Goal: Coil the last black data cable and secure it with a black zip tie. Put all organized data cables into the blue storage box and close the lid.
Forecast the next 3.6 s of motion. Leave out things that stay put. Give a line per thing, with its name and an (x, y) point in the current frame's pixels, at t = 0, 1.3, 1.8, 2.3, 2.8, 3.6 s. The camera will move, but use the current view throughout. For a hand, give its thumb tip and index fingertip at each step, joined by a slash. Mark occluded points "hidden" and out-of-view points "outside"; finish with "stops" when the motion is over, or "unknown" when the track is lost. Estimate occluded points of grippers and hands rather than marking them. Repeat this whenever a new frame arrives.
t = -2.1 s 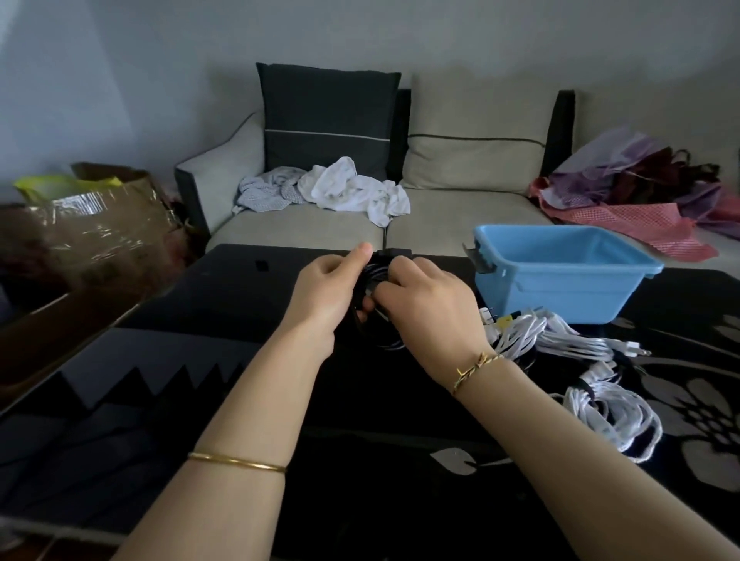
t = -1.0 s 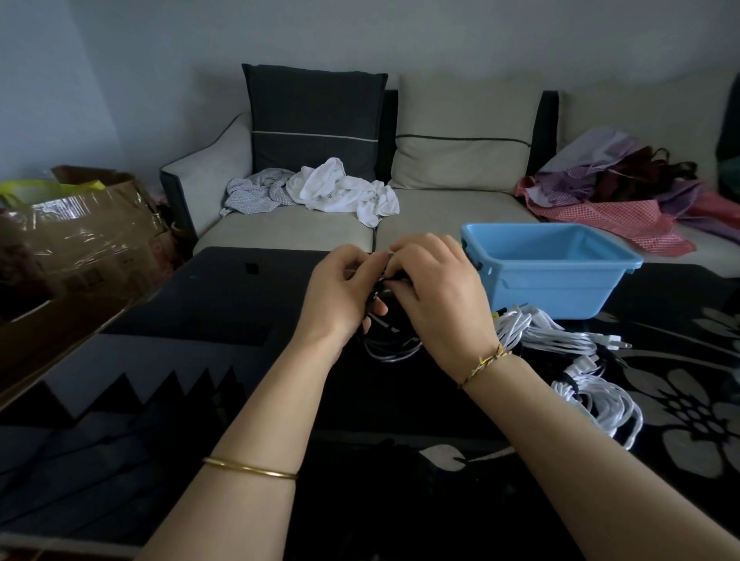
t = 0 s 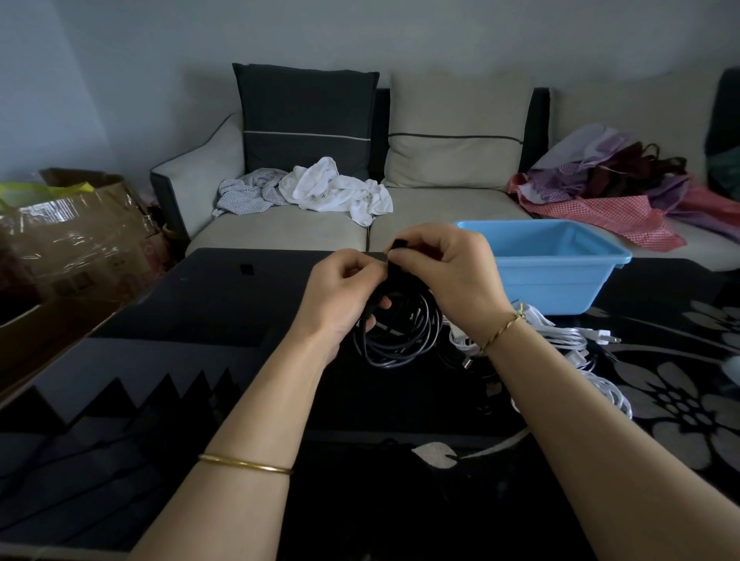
coiled black cable: (398, 317) (407, 330) (409, 328) (412, 356) (493, 347) (595, 271)
blue storage box: (546, 266) (546, 266) (546, 266) (546, 266) (546, 266) (520, 257)
left hand: (383, 267)/(389, 275) (407, 292)/(382, 255) (404, 285)/(376, 242) (420, 295)/(400, 252) (499, 299)/(496, 264) (469, 266)/(484, 262)
right hand: (388, 252)/(383, 251) (387, 265)/(387, 244) (388, 253)/(386, 269) (401, 273)/(410, 302) (497, 291)/(488, 317) (621, 240)/(614, 254)

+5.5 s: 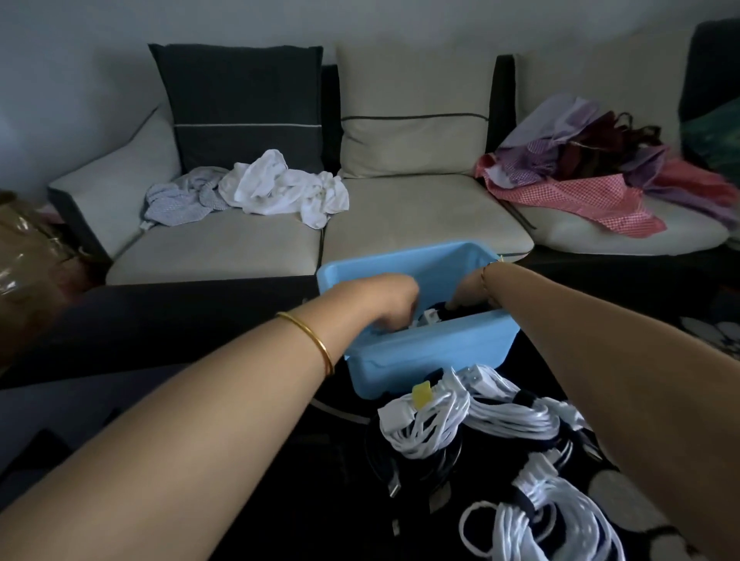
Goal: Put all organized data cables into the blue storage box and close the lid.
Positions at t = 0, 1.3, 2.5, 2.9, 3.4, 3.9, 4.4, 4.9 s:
white cable with yellow tag: (423, 419) (439, 422) (383, 327) (378, 320) stops
coiled white cable: (511, 411) (496, 394) (440, 285) (455, 264) (434, 241) (449, 268) (446, 298) (456, 309)
blue storage box: (419, 323) (419, 323) (419, 323) (419, 323) (419, 323) (419, 323) (419, 323) (434, 323)
left hand: (394, 318)/(399, 320) (444, 379)/(432, 380) (375, 310)/(373, 310) (453, 296)/(444, 236) (432, 238)/(407, 240) (445, 260)/(425, 259) (439, 304)/(431, 309) (433, 347)/(431, 334)
right hand: (453, 304)/(465, 297) (514, 378)/(507, 369) (469, 263)/(454, 266) (450, 240)/(453, 247) (514, 199)/(500, 238) (451, 264)/(450, 262) (461, 298)/(472, 294) (522, 253)/(501, 245)

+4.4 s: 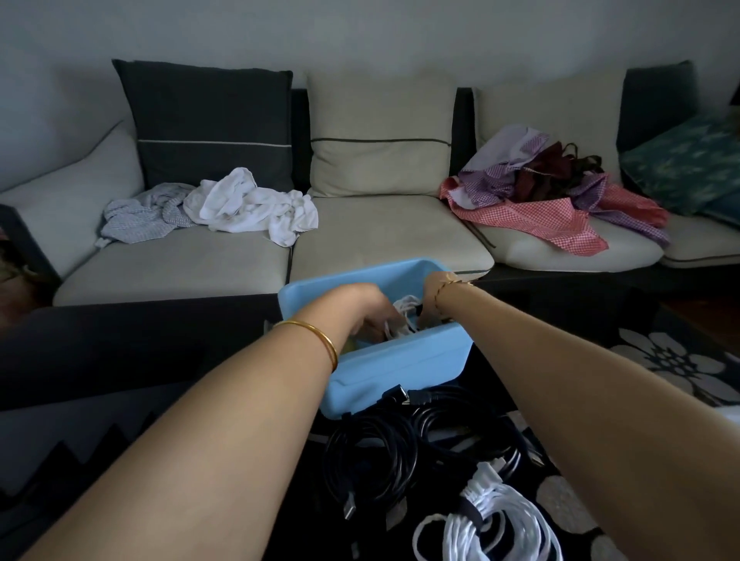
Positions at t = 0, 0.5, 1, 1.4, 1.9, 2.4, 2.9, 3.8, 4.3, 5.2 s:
coiled black cable: (369, 460) (369, 460) (369, 460) (376, 459) (362, 362) (349, 335) hidden hidden hidden hidden
thick coiled black cable: (465, 430) (465, 430) (447, 424) (461, 410) (487, 292) (440, 255) (405, 323) (411, 375) stops
round coiled white cable: (495, 523) (495, 523) (495, 523) (495, 523) (495, 523) (495, 523) (495, 523) (389, 275) (356, 308) (361, 333)
blue storage box: (379, 339) (386, 340) (383, 348) (383, 348) (383, 348) (383, 348) (383, 348) (385, 357) (383, 346) (400, 382)
left hand: (398, 320)/(391, 326) (388, 363)/(388, 349) (365, 349)/(351, 362) (357, 468)/(345, 471) (346, 357)/(336, 347) (336, 320)/(327, 325) (374, 290)/(374, 299) (378, 284)/(377, 284) (340, 308)/(322, 304) (361, 314)/(324, 311)
right hand: (419, 314)/(430, 311) (470, 271)/(452, 264) (486, 425)/(488, 432) (480, 400)/(490, 381) (504, 257)/(529, 212) (459, 238)/(488, 222) (439, 274)/(439, 270) (505, 307)/(488, 296) (418, 349)/(405, 334) (378, 312)/(384, 302)

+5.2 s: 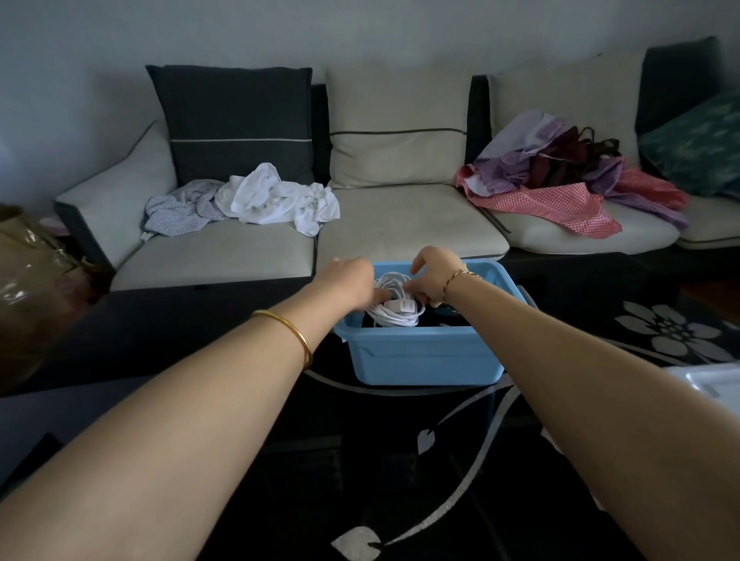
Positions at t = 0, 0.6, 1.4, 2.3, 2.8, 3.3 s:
white box lid with handle: (710, 383) (710, 383) outside (447, 293) (432, 291) (429, 297)
left hand: (394, 286)/(362, 285) (374, 295)/(356, 291) (478, 288)/(483, 260) (337, 264)/(325, 251) (351, 282)/(338, 283) (342, 283)/(345, 284)
right hand: (407, 286)/(411, 277) (418, 289)/(411, 291) (726, 443)/(729, 419) (454, 306)/(423, 289) (507, 289)/(507, 279) (519, 287)/(504, 275)

